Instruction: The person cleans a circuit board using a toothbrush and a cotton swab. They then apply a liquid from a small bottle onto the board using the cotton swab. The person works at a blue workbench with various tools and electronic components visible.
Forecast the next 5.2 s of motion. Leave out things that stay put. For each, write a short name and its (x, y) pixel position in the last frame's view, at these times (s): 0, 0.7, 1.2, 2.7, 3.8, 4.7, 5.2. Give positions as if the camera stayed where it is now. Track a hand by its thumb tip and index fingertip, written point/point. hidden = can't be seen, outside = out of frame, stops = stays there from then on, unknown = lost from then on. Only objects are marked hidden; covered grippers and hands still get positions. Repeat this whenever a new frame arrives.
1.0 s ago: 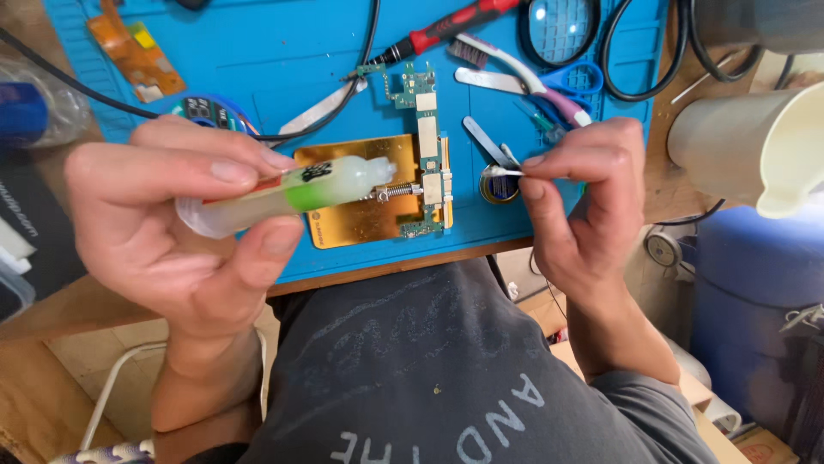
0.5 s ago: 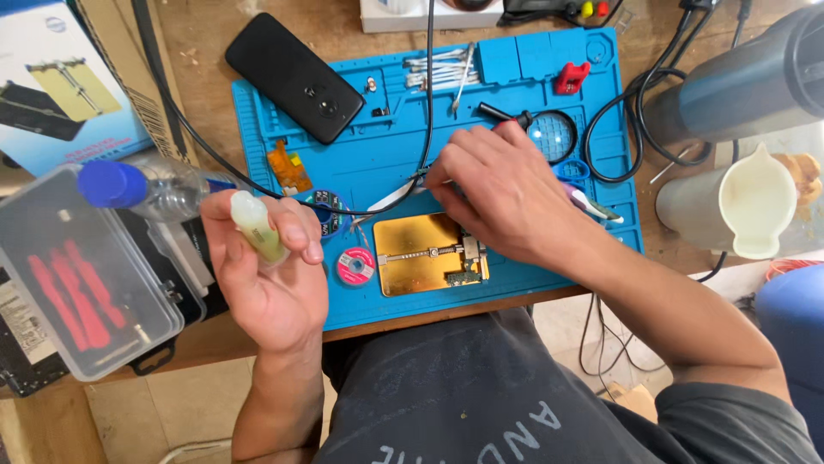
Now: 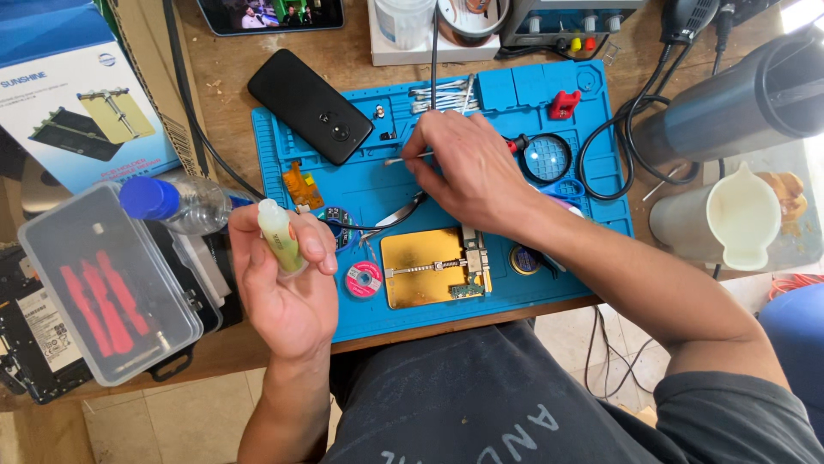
flux syringe with green label: (281, 237) (276, 225) (364, 250) (384, 256) (405, 253) (436, 286) (444, 285)
left hand: (258, 246)/(265, 216) (274, 242)/(269, 214) (374, 260)/(334, 238) (391, 267)/(358, 243) (402, 265)/(384, 244) (433, 298)/(421, 271) (443, 294)/(429, 272)
right hand: (415, 159)/(413, 158) (557, 219)/(564, 214) (592, 245)/(594, 248) (589, 263)/(601, 257) (587, 260)/(603, 254) (520, 303)/(564, 262) (506, 307)/(558, 272)

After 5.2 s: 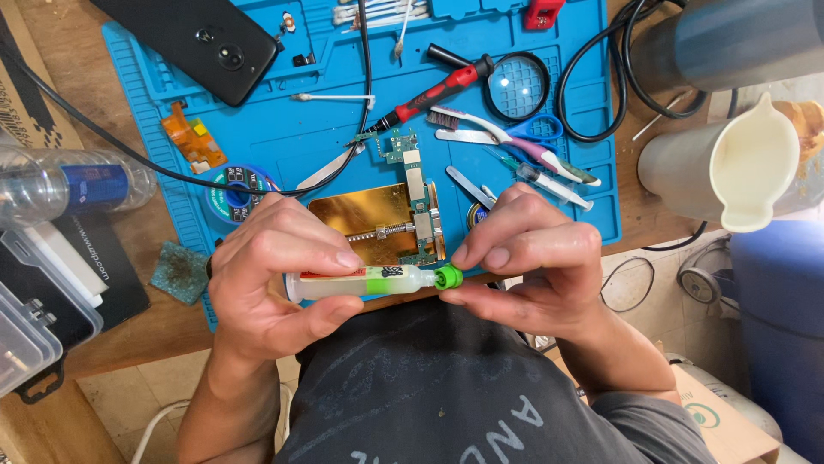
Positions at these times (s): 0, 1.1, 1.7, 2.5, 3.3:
flux syringe with green label: (360, 281) (363, 283) (380, 335) (400, 341) (291, 142)
small green syringe cap: (448, 277) (445, 279) (459, 369) (449, 387) (338, 136)
left hand: (356, 295)/(342, 262) (361, 294)/(347, 266) (373, 353)/(379, 307) (405, 343)/(396, 301) (295, 157)/(282, 124)
right hand: (445, 297)/(506, 262) (441, 297)/(494, 267) (476, 403)/(433, 284) (451, 439)/(384, 223) (525, 340)/(525, 318)

